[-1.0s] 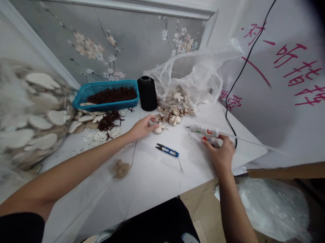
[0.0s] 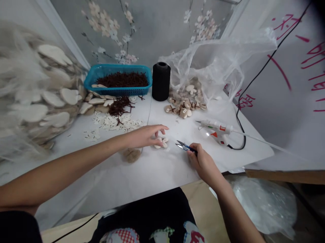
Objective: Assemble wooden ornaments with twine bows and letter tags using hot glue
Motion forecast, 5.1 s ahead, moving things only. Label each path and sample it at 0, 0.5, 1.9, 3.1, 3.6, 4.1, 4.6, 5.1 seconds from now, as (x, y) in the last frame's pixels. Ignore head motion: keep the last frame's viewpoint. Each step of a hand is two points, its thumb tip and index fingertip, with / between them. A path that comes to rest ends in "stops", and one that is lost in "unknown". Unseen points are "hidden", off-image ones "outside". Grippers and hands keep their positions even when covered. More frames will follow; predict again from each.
blue thread snips: (187, 148) (172, 149) (173, 151) (171, 148) (171, 150) (172, 151) (173, 150) (180, 144)
left hand: (163, 144)/(168, 130) (160, 146)/(169, 130) (174, 129)/(171, 123) (164, 123)/(167, 124) (161, 122)/(167, 124) (163, 129)/(169, 129) (153, 119)/(162, 123) (48, 139)/(77, 139)
right hand: (189, 150)/(189, 147) (178, 153)/(173, 147) (178, 156)/(174, 149) (176, 154)/(172, 148) (177, 155)/(172, 149) (179, 157)/(174, 150) (179, 157)/(175, 150) (181, 149)/(180, 147)

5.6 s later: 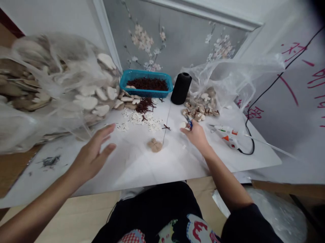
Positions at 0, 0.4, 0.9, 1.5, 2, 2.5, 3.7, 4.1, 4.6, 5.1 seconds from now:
blue thread snips: (189, 124) (189, 116) (199, 154) (205, 144) (198, 136) (196, 136) (166, 145) (162, 145) (160, 144) (159, 144)
white-backed bear ornament: (186, 126) (193, 122) (201, 117) stops
left hand: (117, 145)/(119, 128) (132, 160)/(132, 155) (150, 165)/(146, 158) (160, 187)/(165, 178) (134, 218)/(141, 200) unknown
right hand: (183, 127)/(188, 125) (174, 122)/(186, 114) (195, 146)/(190, 165) (201, 142)/(202, 147) (197, 139)/(197, 132) (197, 139)/(196, 132) (169, 147)/(165, 143) (166, 147)/(162, 143) stops

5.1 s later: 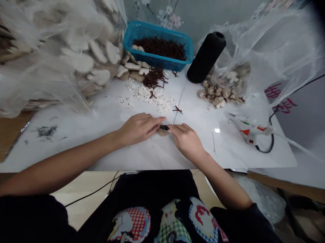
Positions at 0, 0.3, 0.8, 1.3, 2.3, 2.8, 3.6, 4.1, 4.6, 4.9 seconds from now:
white hot glue gun: (253, 128) (253, 128) (253, 128) (253, 128) (253, 128) (253, 128) (213, 139) (206, 138) stops
blue thread snips: (167, 128) (167, 128) (169, 131) (87, 148) (205, 121) (211, 127) stops
tan bear ornament: (163, 130) (163, 130) (163, 130) (161, 139) (160, 127) (166, 126) (170, 133) stops
left hand: (157, 126)/(166, 119) (158, 127)/(166, 119) (158, 127)/(167, 117) (129, 198)/(140, 192) (168, 135)/(161, 108) (171, 136)/(173, 106) (170, 141)/(173, 109) (171, 142)/(172, 110) stops
right hand: (173, 131)/(167, 128) (173, 131)/(167, 127) (174, 134)/(169, 129) (94, 155)/(94, 151) (205, 123)/(204, 118) (246, 141)/(263, 146) (200, 148)/(216, 162) (197, 146)/(211, 158) stops

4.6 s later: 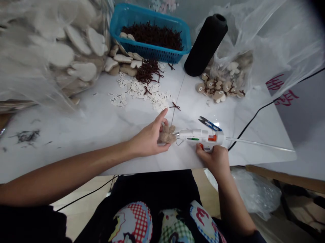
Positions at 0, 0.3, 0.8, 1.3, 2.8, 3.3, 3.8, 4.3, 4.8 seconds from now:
white hot glue gun: (205, 137) (205, 137) (205, 138) (214, 138) (215, 144) (254, 126) (251, 116) (251, 119) (251, 119)
tan bear ornament: (168, 134) (168, 135) (168, 135) (168, 133) (169, 133) (168, 128) (163, 128) stops
left hand: (169, 144)/(168, 108) (170, 144)/(168, 108) (169, 144)/(167, 107) (170, 145)/(165, 108) (173, 143)/(166, 106) (170, 141)/(163, 102) (169, 136)/(161, 100) (158, 174)/(159, 153) (164, 171)/(162, 152)
right hand: (197, 146)/(210, 157) (198, 146)/(210, 158) (198, 146)/(211, 158) (204, 146)/(215, 158) (205, 151)/(217, 166) (237, 129)/(244, 141) (238, 122)/(251, 125) (204, 138)/(202, 130) (199, 135)/(197, 136)

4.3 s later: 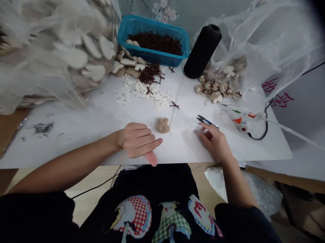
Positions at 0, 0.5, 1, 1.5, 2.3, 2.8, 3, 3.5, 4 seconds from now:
tan bear ornament: (162, 126) (162, 126) (162, 126) (162, 126) (163, 125) (165, 126) (167, 127) (170, 128) (165, 129)
small white letter tag: hidden (192, 131) (191, 136) (182, 134) (166, 129) (166, 130) (167, 132) (166, 130) (165, 128)
left hand: (156, 163)/(158, 144) (162, 161)/(160, 144) (164, 165)/(160, 152) (164, 159)/(155, 153) (165, 155)/(149, 145) (166, 154)/(152, 144) (168, 157)/(155, 145) (167, 154)/(160, 148) (164, 156)/(152, 147)
right hand: (200, 134)/(199, 127) (196, 131)/(194, 132) (196, 139)/(193, 137) (193, 134)/(191, 135) (169, 127)/(167, 129) (172, 132)/(168, 131) (174, 138)/(167, 137) (173, 139)/(169, 137) (174, 117)/(173, 115)

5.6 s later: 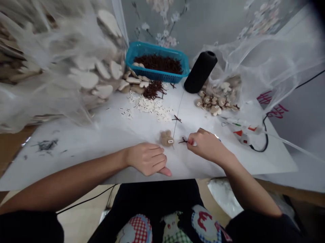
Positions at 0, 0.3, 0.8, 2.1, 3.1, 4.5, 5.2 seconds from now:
small white letter tag: (171, 141) (171, 141) (171, 141) (172, 141) (173, 142) (174, 145) (175, 147)
brown twine bow: (184, 141) (184, 142) (185, 141) (172, 135) (173, 136) (177, 144) hidden
left hand: (170, 174)/(162, 159) (172, 174)/(164, 159) (171, 172)/(160, 161) (176, 165)/(170, 146) (175, 163)/(170, 148) (172, 151)/(179, 140) (207, 156)/(205, 132)
right hand: (191, 143)/(192, 147) (191, 137)/(192, 140) (187, 141)/(186, 142) (175, 134)/(172, 135) (180, 134)/(175, 132) (225, 148)/(215, 134) (194, 154)/(196, 132)

